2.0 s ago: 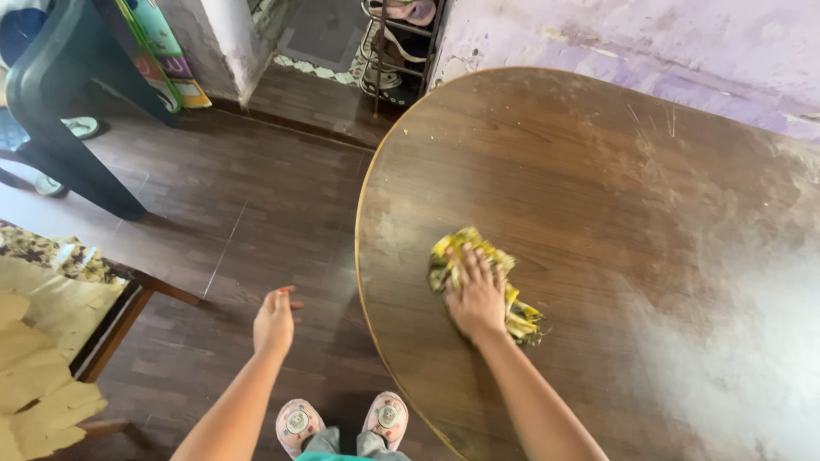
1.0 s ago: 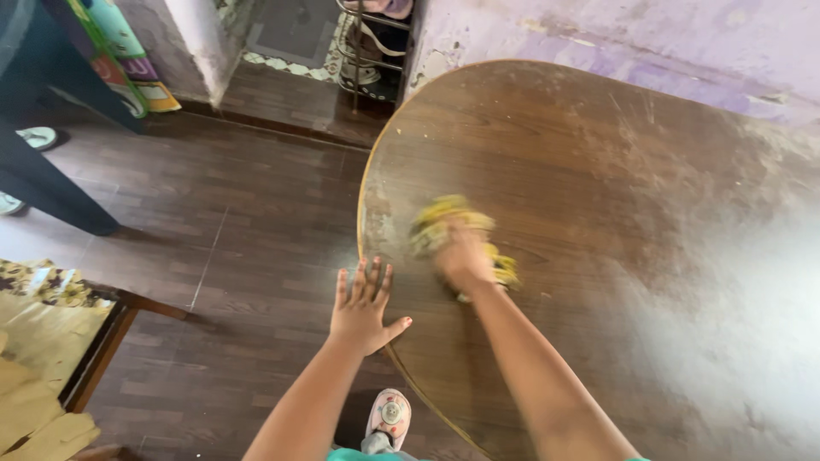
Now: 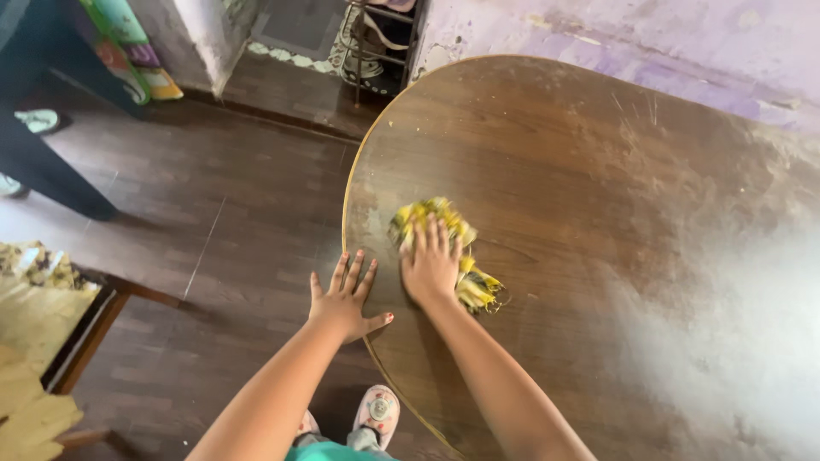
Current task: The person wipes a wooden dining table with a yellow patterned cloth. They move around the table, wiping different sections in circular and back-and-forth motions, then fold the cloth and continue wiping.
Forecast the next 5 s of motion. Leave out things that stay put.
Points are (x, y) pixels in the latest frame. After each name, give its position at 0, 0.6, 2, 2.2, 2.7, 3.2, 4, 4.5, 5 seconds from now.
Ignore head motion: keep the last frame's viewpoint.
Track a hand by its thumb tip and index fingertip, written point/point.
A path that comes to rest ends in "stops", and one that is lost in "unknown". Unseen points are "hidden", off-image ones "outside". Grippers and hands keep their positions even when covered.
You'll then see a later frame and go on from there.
yellow patterned cloth: (443, 250) (426, 230) (443, 240) (446, 242) (553, 276) (629, 332) (584, 281) (486, 209) (573, 251)
right hand: (406, 247)/(423, 217) (401, 224)/(410, 197) (437, 220)/(425, 203) (423, 231)/(428, 209) (510, 250)/(530, 234) (602, 311)/(632, 302) (565, 275)/(577, 255) (468, 206)/(478, 181) (546, 240)/(567, 221)

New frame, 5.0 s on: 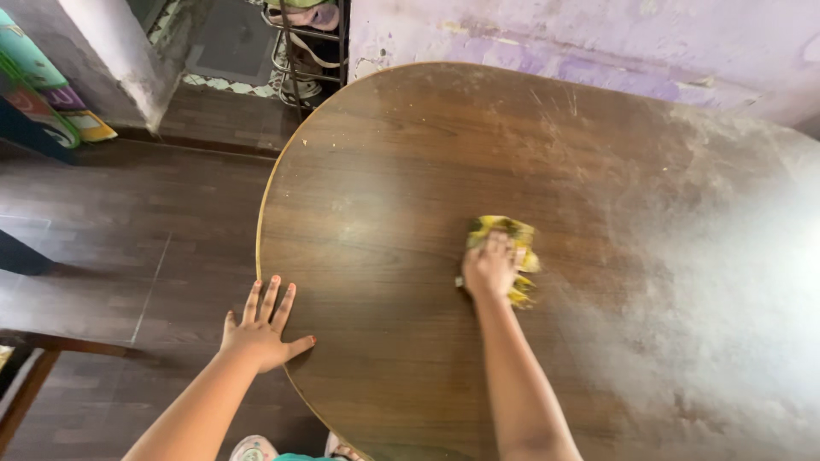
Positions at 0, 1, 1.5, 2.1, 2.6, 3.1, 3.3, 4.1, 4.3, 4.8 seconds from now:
yellow patterned cloth: (504, 256) (289, 253) (473, 286) (475, 341) (373, 295) (416, 234) (461, 275) (470, 255) (522, 338) (400, 165)
left hand: (313, 343)/(290, 288) (298, 341)/(268, 281) (321, 366)/(314, 307) (343, 444)/(379, 376) (319, 421)/(352, 421) (328, 354)/(367, 341) (339, 274)/(377, 271) (411, 146)/(416, 142) (404, 153)/(409, 155) (406, 151)/(411, 163)
right hand: (477, 248)/(496, 227) (285, 269)/(284, 235) (445, 270)/(474, 256) (447, 314)/(484, 303) (351, 304)/(363, 276) (388, 233)/(411, 210) (436, 263)/(466, 252) (460, 243)/(491, 244) (518, 307)/(547, 331) (416, 150)/(420, 131)

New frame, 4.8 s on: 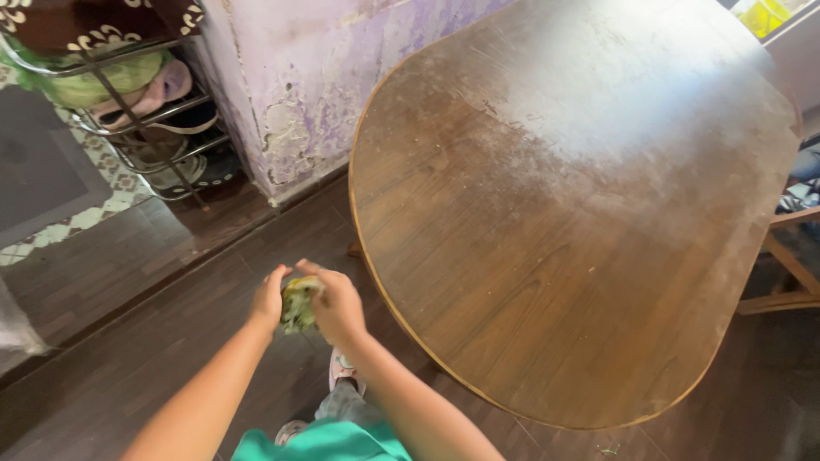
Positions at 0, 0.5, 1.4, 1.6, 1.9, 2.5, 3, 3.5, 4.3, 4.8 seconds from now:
yellow patterned cloth: (300, 305) (490, 357) (570, 370) (468, 276) (527, 249) (403, 235) (483, 294) (527, 374) (635, 356) (507, 273)
left hand: (282, 270)/(295, 270) (306, 262)/(310, 262) (310, 273)/(320, 259) (340, 236)/(349, 223) (341, 245)/(351, 224) (328, 248)/(337, 243) (355, 264)/(367, 262) (295, 266)/(305, 261) (487, 295)/(514, 274) (515, 238)/(536, 211)
right hand: (314, 293)/(299, 270) (507, 317)/(505, 306) (541, 343)/(574, 328) (452, 269)/(472, 252) (508, 245)/(536, 231) (410, 237)/(404, 217) (476, 300)/(482, 286) (522, 375)/(533, 343) (616, 341)/(650, 344) (502, 281)/(509, 261)

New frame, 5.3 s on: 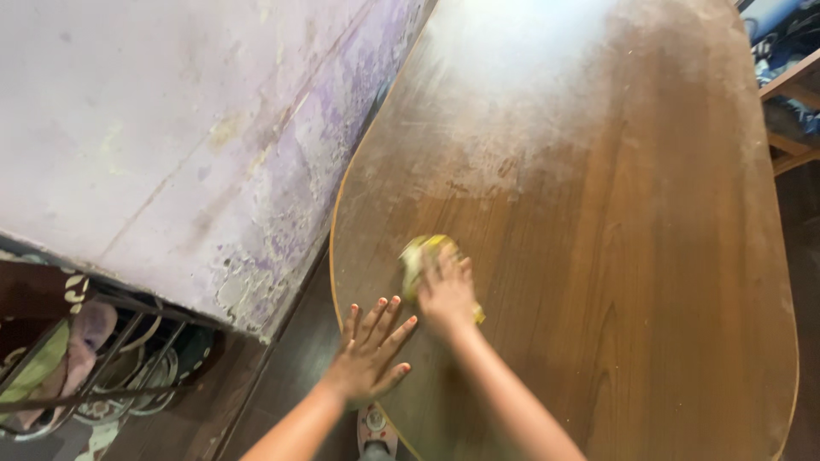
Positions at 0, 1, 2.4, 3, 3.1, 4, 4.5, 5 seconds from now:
yellow patterned cloth: (433, 269) (461, 261) (513, 105) (399, 130) (388, 165) (554, 286) (576, 391) (583, 341)
left hand: (409, 366)/(413, 317) (407, 318)/(400, 274) (417, 249)/(414, 247) (388, 232)/(394, 220) (356, 228)/(361, 218) (374, 315)/(352, 293) (370, 323)/(350, 304) (402, 296)/(382, 275)
right hand: (426, 287)/(431, 255) (458, 274)/(459, 254) (498, 104)/(515, 84) (391, 151)/(392, 124) (382, 190)/(380, 160) (524, 306)/(546, 285) (552, 427)/(556, 419) (537, 333)/(571, 321)

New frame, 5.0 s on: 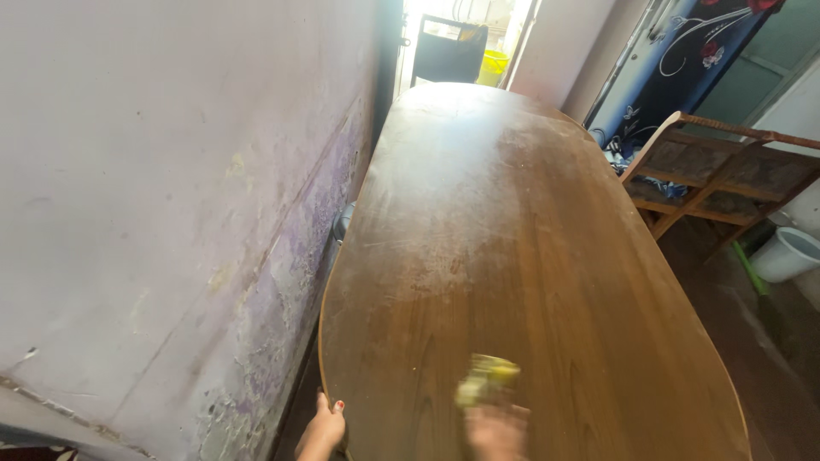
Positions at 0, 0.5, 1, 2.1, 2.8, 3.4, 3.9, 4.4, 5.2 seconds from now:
yellow patterned cloth: (488, 388) (478, 382) (538, 425) (497, 336) (515, 292) (265, 288) outside outside outside
left hand: (340, 399)/(317, 386) (348, 399)/(340, 390) (334, 413)/(325, 415) (355, 367)/(353, 330) (376, 375)/(368, 327) (383, 375)/(380, 332) outside outside outside
right hand: (454, 393)/(476, 375) (475, 411)/(484, 388) (512, 432)/(542, 411) (484, 330)/(512, 321) (500, 286)/(516, 280) (271, 303)/(273, 276) outside outside outside

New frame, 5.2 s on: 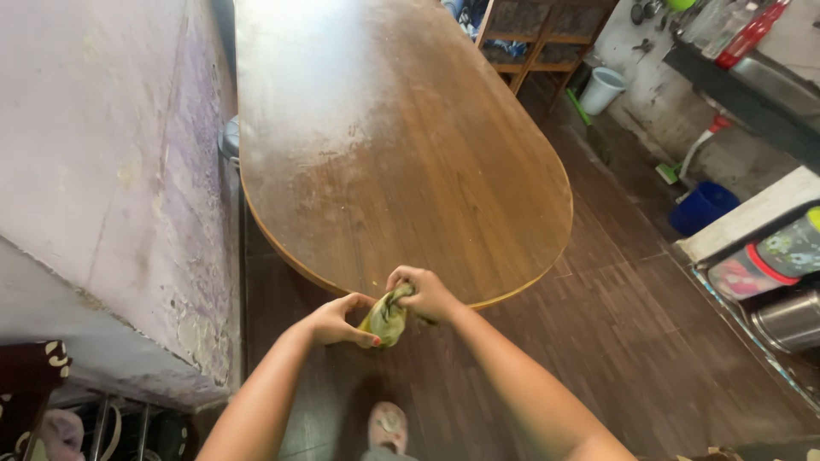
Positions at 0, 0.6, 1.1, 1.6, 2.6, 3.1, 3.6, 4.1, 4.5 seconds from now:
yellow patterned cloth: (387, 318) (459, 307) (463, 264) (345, 305) (593, 288) (655, 198) (620, 103) (532, 59) (478, 55)
left hand: (376, 344)/(379, 307) (446, 307)/(431, 299) (419, 288)/(419, 281) (316, 306)/(316, 304) (576, 262)/(576, 266) (640, 181)/(633, 185) (600, 106)/(598, 102) (524, 56)/(513, 64) (471, 55)/(463, 58)
right hand: (401, 305)/(393, 292) (486, 292)/(483, 290) (459, 262)/(474, 242) (359, 301)/(343, 292) (616, 251)/(603, 245) (679, 178)/(672, 175) (645, 84)/(641, 82) (553, 24)/(548, 22) (484, 16)/(479, 16)

